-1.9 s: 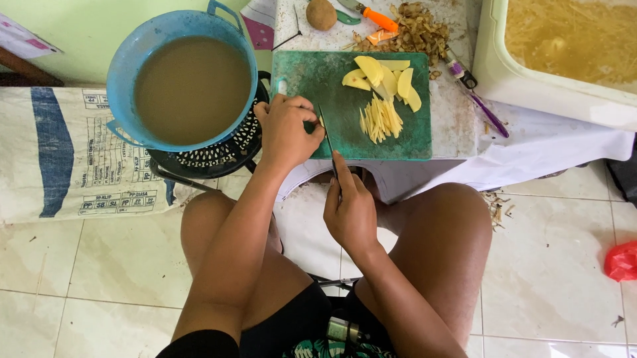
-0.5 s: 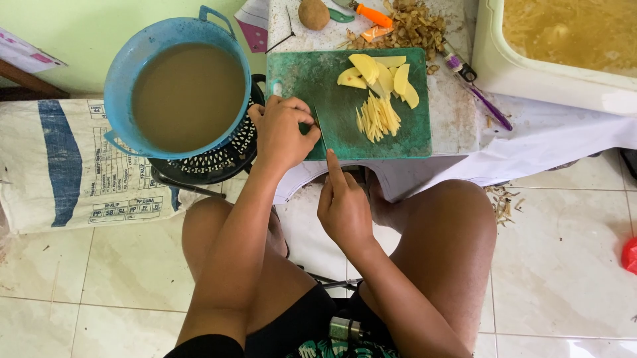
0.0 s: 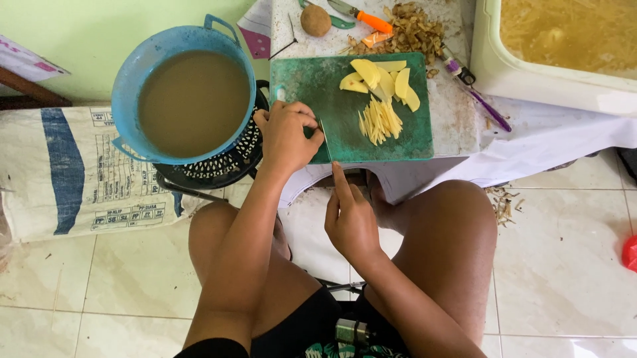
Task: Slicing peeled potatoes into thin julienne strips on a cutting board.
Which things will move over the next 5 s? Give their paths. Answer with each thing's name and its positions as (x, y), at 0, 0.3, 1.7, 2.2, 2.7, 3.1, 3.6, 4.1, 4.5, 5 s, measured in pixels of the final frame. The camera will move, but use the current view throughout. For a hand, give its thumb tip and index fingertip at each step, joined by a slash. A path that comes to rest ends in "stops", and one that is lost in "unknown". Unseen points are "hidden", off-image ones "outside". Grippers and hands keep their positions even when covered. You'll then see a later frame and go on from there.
right hand: (338, 194)/(335, 163) (336, 181)/(333, 151) (347, 192)/(341, 160) (348, 192)/(344, 161) (356, 192)/(348, 162) (353, 190)/(348, 160) (351, 193)/(345, 163) (347, 195)/(341, 164) stops

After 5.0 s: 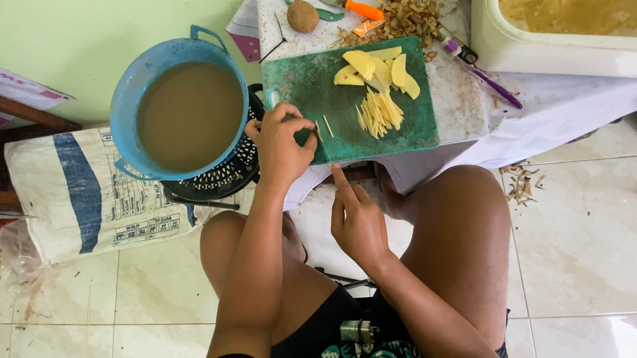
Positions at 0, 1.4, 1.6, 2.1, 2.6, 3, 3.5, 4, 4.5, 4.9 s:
black-handled kitchen knife: (330, 164) (330, 162) (331, 162) (326, 151) (327, 154) (328, 154) (331, 157) (355, 151) (389, 143) (409, 141)
thin potato strip: (328, 126) (328, 126) (328, 126) (328, 126) (328, 126) (328, 126) (328, 126) (347, 120) hidden hidden
left hand: (312, 133)/(313, 131) (313, 137)/(313, 136) (313, 136)/(314, 135) (312, 135)/(314, 134) (312, 136)/(314, 135) (313, 135)/(313, 134) (300, 131)/(302, 133) (301, 132)/(301, 131) (339, 97)/(342, 89) (356, 69)/(365, 57)
right hand: (343, 196)/(334, 164) (342, 195)/(334, 164) (343, 195)/(334, 163) (337, 183)/(330, 150) (337, 188)/(332, 155) (340, 188)/(333, 157) (346, 192)/(336, 160) (367, 183)/(362, 150) (399, 178)/(397, 146) (415, 181)/(417, 147)

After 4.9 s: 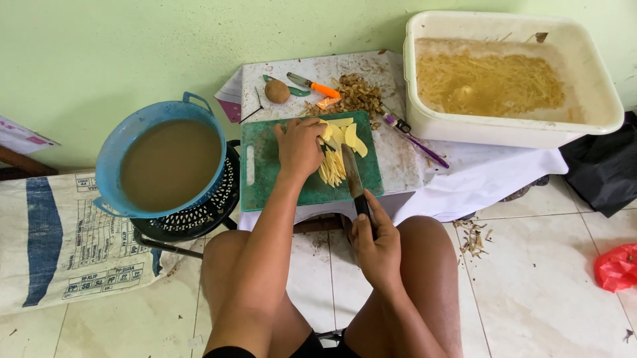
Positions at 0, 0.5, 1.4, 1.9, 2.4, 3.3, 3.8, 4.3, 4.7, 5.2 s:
black-handled kitchen knife: (357, 189) (349, 189) (352, 188) (324, 198) (310, 203) (297, 204) stops
half-moon potato slice: hidden hidden (298, 132) (283, 170) (288, 174) (284, 185) stops
left hand: (317, 137)/(325, 129) (321, 137)/(327, 129) (301, 132)/(304, 132) (279, 178)/(279, 172) (284, 180)/(283, 181) (278, 196)/(283, 190) (283, 196)/(282, 195) stops
right hand: (364, 221)/(364, 194) (361, 219)/(359, 191) (360, 217)/(359, 191) (334, 224)/(331, 199) (320, 227)/(317, 201) (307, 230)/(302, 203) stops

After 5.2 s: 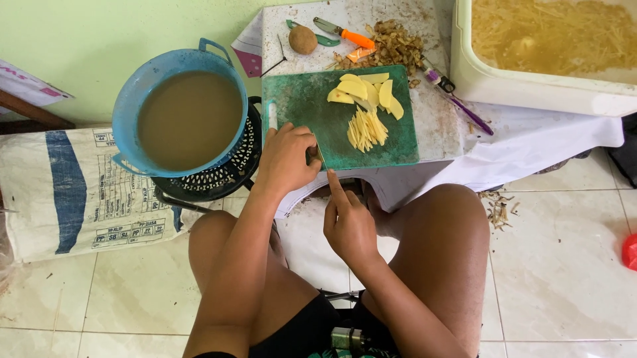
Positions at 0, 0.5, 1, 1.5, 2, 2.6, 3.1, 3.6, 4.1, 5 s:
black-handled kitchen knife: (326, 169) (326, 169) (326, 164) (325, 167) (327, 171) (340, 167) (354, 160) (354, 159) (341, 163) (323, 169)
left hand: (314, 160)/(310, 158) (313, 162)/(310, 160) (312, 160)/(314, 159) (312, 161)/(313, 159) (313, 162)/(313, 160) (314, 161)/(313, 160) (315, 157)/(322, 150) (360, 154)/(357, 132) (313, 142)/(314, 137) (309, 156)/(311, 153)
right hand: (336, 200)/(329, 171) (337, 203)/(331, 172) (336, 194)/(331, 167) (334, 195)/(330, 166) (339, 204)/(333, 175) (349, 197)/(345, 167) (361, 191)/(354, 164) (363, 192)/(353, 168) (349, 195)/(344, 166) (333, 200)/(326, 173)

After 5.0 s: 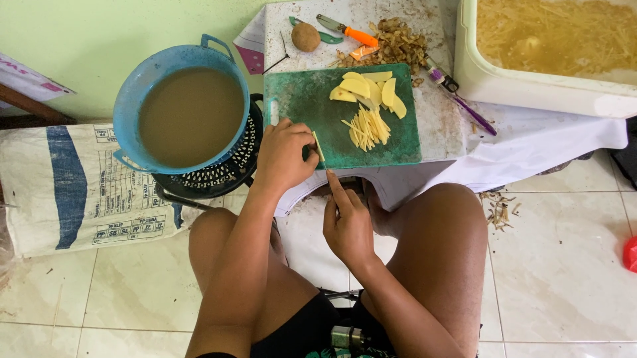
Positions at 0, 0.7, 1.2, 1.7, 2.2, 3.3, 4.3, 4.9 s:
black-handled kitchen knife: (325, 168) (325, 169) (325, 163) (325, 166) (327, 167) (328, 171) (339, 171) (357, 164)
left hand: (311, 154)/(313, 151) (311, 153)/(312, 153) (311, 152)/(313, 151) (311, 152)/(312, 151) (312, 153)/(313, 151) (311, 153)/(311, 151) (311, 153)/(313, 152) (329, 144)/(338, 129)
right hand: (335, 199)/(328, 172) (334, 198)/(329, 169) (332, 194)/(329, 165) (333, 197)/(329, 168) (336, 199)/(331, 171) (336, 202)/(332, 173) (349, 207)/(344, 177) (364, 196)/(355, 169)

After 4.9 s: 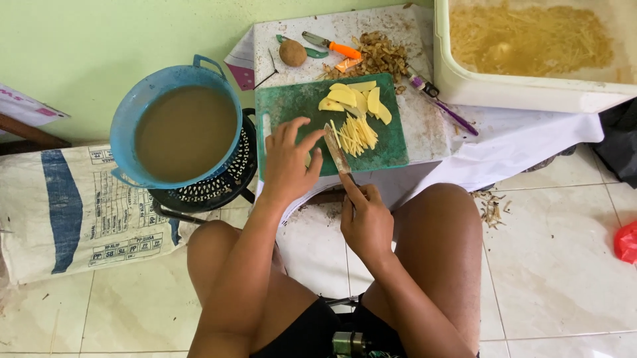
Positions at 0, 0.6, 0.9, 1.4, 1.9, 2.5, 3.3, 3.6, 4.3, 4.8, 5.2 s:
black-handled kitchen knife: (343, 169) (343, 177) (338, 173) (316, 174) (315, 175) (315, 175) (314, 171) (312, 170) (318, 181) (321, 184) (327, 194)
left hand: (316, 152)/(324, 138) (348, 155)/(349, 141) (318, 151)/(321, 131) (299, 164)/(302, 160) (301, 165)/(301, 164) (302, 166)/(302, 164) (301, 164)/(301, 164) (300, 163)/(299, 164) (302, 163)/(304, 159) stops
right hand: (353, 199)/(343, 174) (355, 203)/(347, 180) (348, 202)/(343, 175) (324, 200)/(320, 173) (326, 200)/(320, 175) (324, 201)/(318, 176) (321, 197)/(317, 170) (321, 196)/(315, 170) (332, 214)/(325, 186) (335, 219)/(328, 188) (346, 238)/(340, 206)

